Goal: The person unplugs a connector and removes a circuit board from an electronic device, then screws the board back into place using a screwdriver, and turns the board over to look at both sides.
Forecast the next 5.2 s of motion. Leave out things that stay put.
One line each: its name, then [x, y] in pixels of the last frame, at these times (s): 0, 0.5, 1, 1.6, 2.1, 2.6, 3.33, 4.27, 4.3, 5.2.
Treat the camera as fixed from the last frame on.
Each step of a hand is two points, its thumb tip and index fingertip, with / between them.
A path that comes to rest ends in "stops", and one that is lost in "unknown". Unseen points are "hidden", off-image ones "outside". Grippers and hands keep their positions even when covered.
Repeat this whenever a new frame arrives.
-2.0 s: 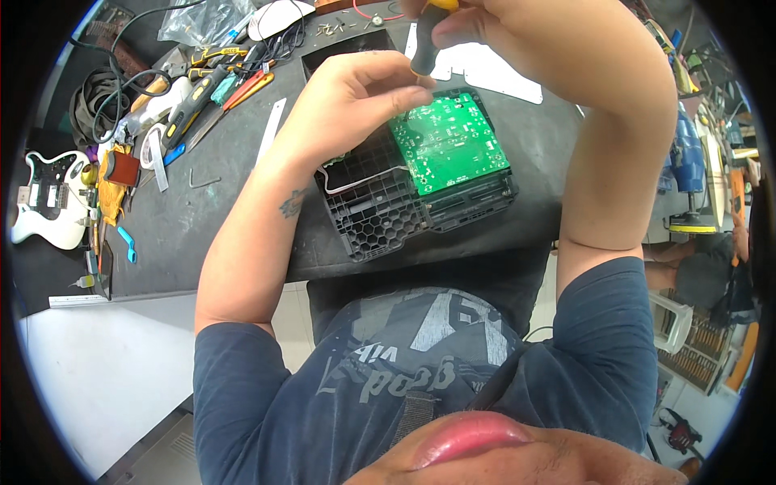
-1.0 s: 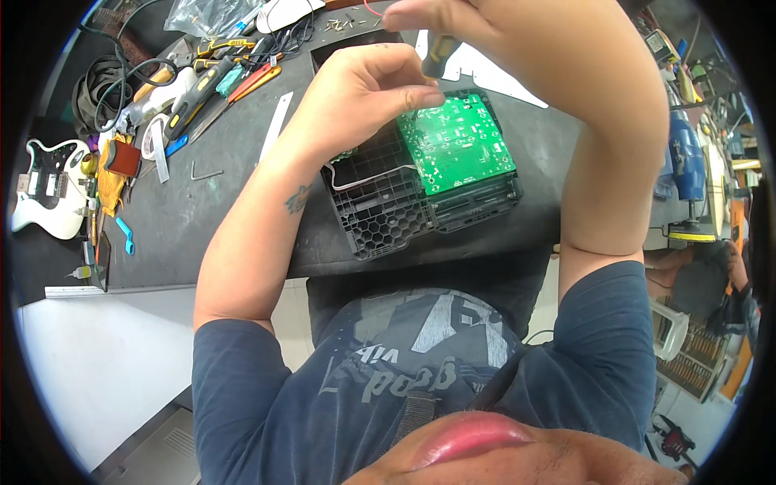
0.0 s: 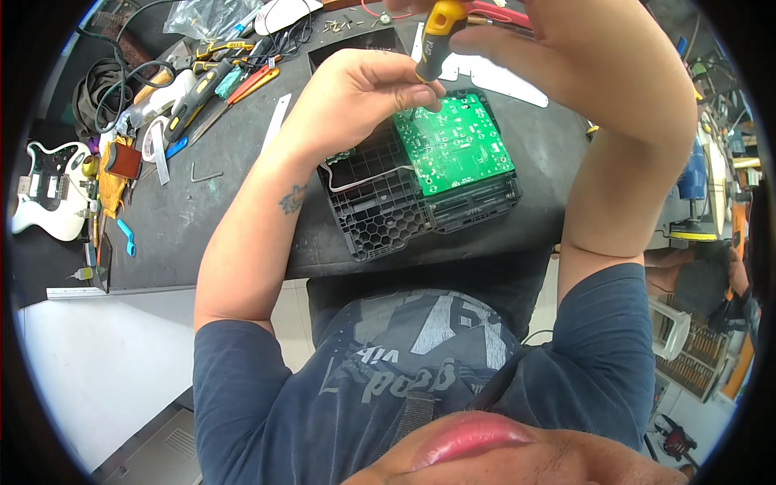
yellow and black screwdriver: [428, 70] [424, 67] [425, 65] [402, 54] [327, 8] outside outside [491, 55] stops
left hand: [428, 94]/[437, 86] [427, 87]/[438, 80] [430, 99]/[437, 78] [410, 86]/[412, 71] [356, 30]/[360, 16] [320, 10]/outside [402, 9]/[404, 1] [474, 84]/[473, 65] [475, 84]/[474, 64] [473, 80]/[476, 75]
right hand: [419, 31]/[427, 7] [408, 55]/[433, 32] [453, 50]/[443, 26] outside [464, 54]/[461, 43] [372, 51]/[370, 32] outside outside outside/[540, 1] [500, 4]/[532, 4]

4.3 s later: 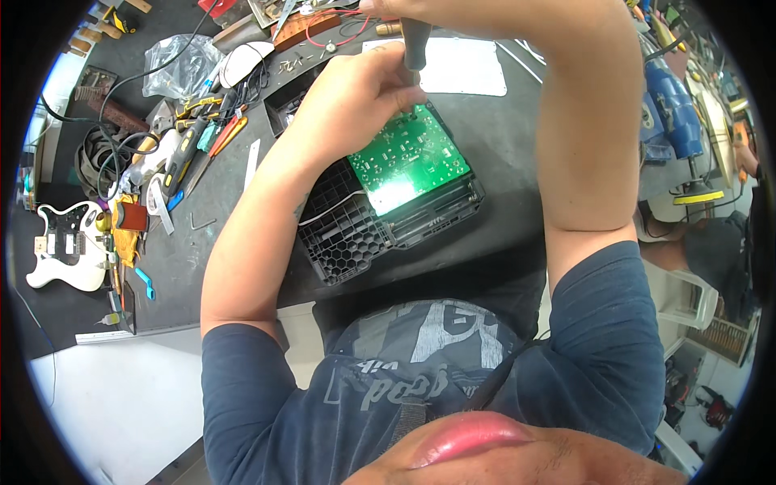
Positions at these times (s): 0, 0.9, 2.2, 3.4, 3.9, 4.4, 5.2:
yellow and black screwdriver: [415, 63] [411, 65] [406, 37] [405, 60] [403, 69] stops
left hand: [417, 94]/[414, 73] [413, 90]/[418, 84] [414, 95]/[418, 89] [420, 87]/[422, 89] [421, 87]/[427, 89] [420, 82]/[430, 87] [416, 84]/[422, 75]
right hand: [390, 5]/outside [391, 11]/outside [424, 54]/[417, 6] [404, 30]/[401, 1] [416, 36]/[402, 21] [430, 38]/[410, 41] [432, 25]/[428, 25]

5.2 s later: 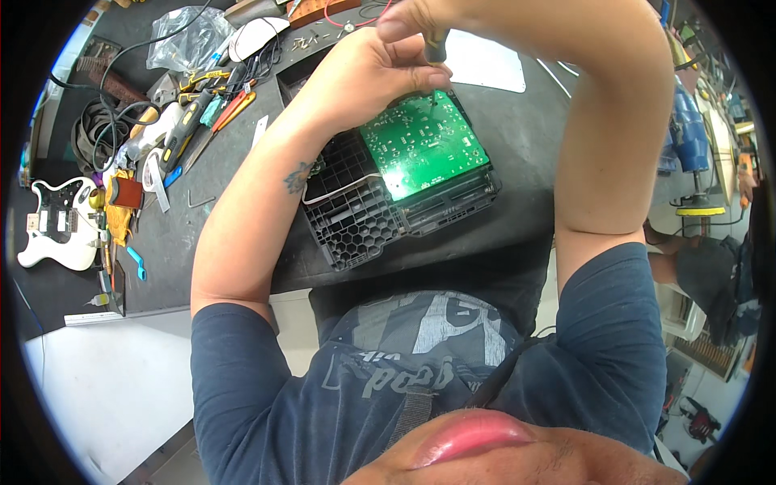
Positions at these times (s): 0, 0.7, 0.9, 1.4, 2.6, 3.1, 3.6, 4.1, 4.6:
yellow and black screwdriver: [435, 52] [437, 45] [425, 12] [439, 42] [253, 16] [254, 85] [276, 91] hidden hidden
left hand: [444, 70]/[448, 62] [447, 83]/[449, 60] [440, 81]/[439, 63] [445, 76]/[448, 63] [284, 30]/[287, 23] [240, 113]/[233, 115] [251, 125]/[255, 116] [249, 91]/[253, 82] [320, 87]/[319, 73]
right hand: [481, 12]/[474, 12] [452, 28]/[442, 3] [446, 15]/outside [457, 22]/outside [358, 67]/[355, 57] [450, 188]/[446, 117] [411, 170]/[456, 106] [413, 168]/[465, 110] [417, 162]/[470, 90]

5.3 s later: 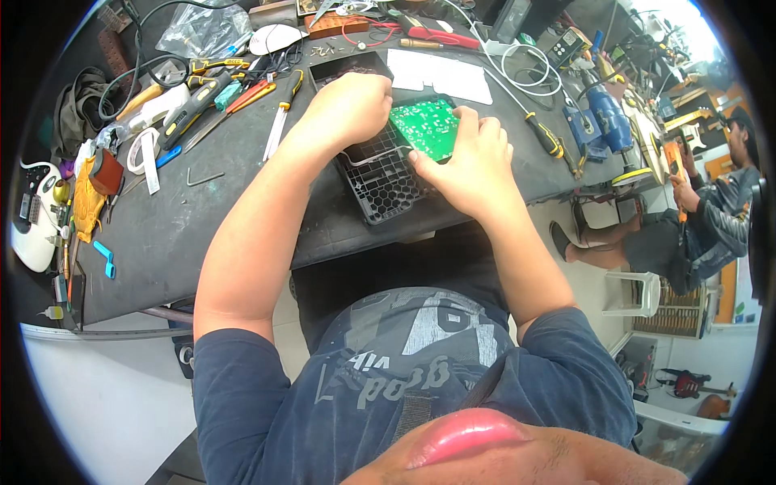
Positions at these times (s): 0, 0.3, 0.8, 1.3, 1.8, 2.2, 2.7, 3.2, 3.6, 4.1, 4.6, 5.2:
green circuit board with display: [433, 129] [433, 129] [432, 128] [432, 121] [441, 107] [451, 76] [404, 34] [395, 39] [397, 44] [384, 49] stops
left hand: [384, 96]/[379, 96] [386, 94]/[379, 97] [387, 100]/[382, 96] [387, 104]/[391, 91] [395, 115]/[408, 95] [404, 91]/[409, 70] [359, 36]/[364, 38] [351, 33]/[369, 33] [355, 34]/[376, 36] [351, 32]/[370, 36] [345, 33]/[365, 38] [345, 34]/[367, 38]
right hand: [419, 156]/[465, 109] [419, 156]/[465, 116] [417, 157]/[461, 124] [419, 140]/[466, 114] [424, 103]/[477, 91] [487, 86]/[495, 67] [450, 59]/[444, 27] [415, 82]/[416, 37] [409, 68]/[413, 43] [408, 53]/[410, 39] stops

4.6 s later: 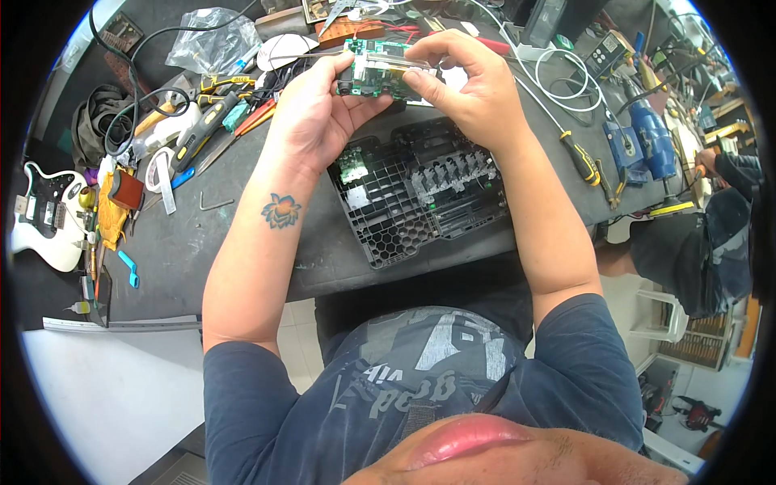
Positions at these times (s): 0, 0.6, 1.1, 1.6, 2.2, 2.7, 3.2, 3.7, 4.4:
green circuit board with display: [382, 69] [383, 70] [383, 67] [385, 65] [379, 58] [383, 56] [385, 53] [386, 54] [377, 51]
left hand: [341, 50]/[367, 52] [341, 52]/[369, 52] [343, 52]/[369, 50] [343, 51]/[368, 49] [328, 46]/[353, 42] [348, 48]/[365, 41] [348, 51]/[360, 42] [346, 51]/[362, 40] [315, 46]/[344, 38]
right hand: [409, 76]/[414, 52] [409, 79]/[412, 55] [409, 83]/[414, 56] [410, 90]/[415, 62] [440, 45]/[421, 46] [424, 60]/[417, 39] [429, 61]/[420, 34] [425, 58]/[419, 35] [444, 64]/[436, 14]

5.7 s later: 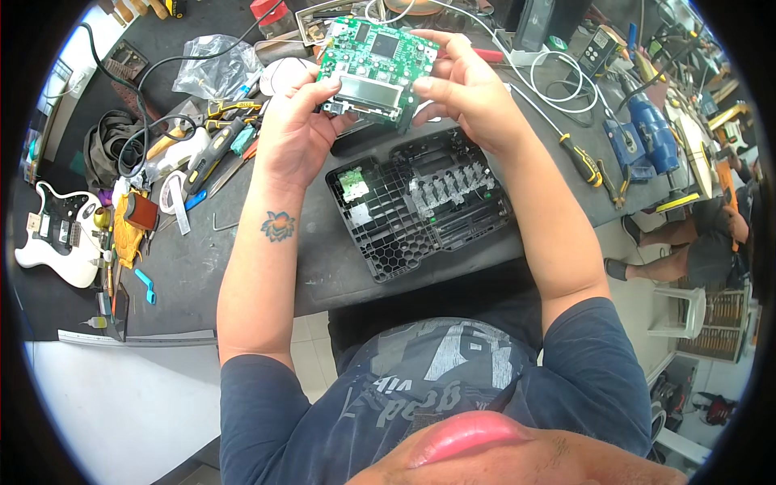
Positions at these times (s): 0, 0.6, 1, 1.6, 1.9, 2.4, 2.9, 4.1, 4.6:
green circuit board with display: [377, 70] [378, 72] [380, 84] [384, 84] [390, 83] [420, 150] [405, 97] [397, 83] [387, 68]
left hand: [329, 77]/[343, 58] [309, 67]/[331, 58] [312, 69]/[345, 66] [316, 67]/[352, 64] [319, 62]/[359, 58] [324, 139]/[380, 105] [305, 76]/[365, 71] [302, 76]/[358, 80] [305, 70]/[348, 62]
right hand: [412, 82]/[411, 34] [408, 77]/[408, 45] [430, 61]/[403, 65] [433, 60]/[407, 69] [443, 56]/[408, 65] [499, 104]/[405, 90] [458, 73]/[407, 80] [468, 49]/[401, 75] [457, 43]/[400, 73]

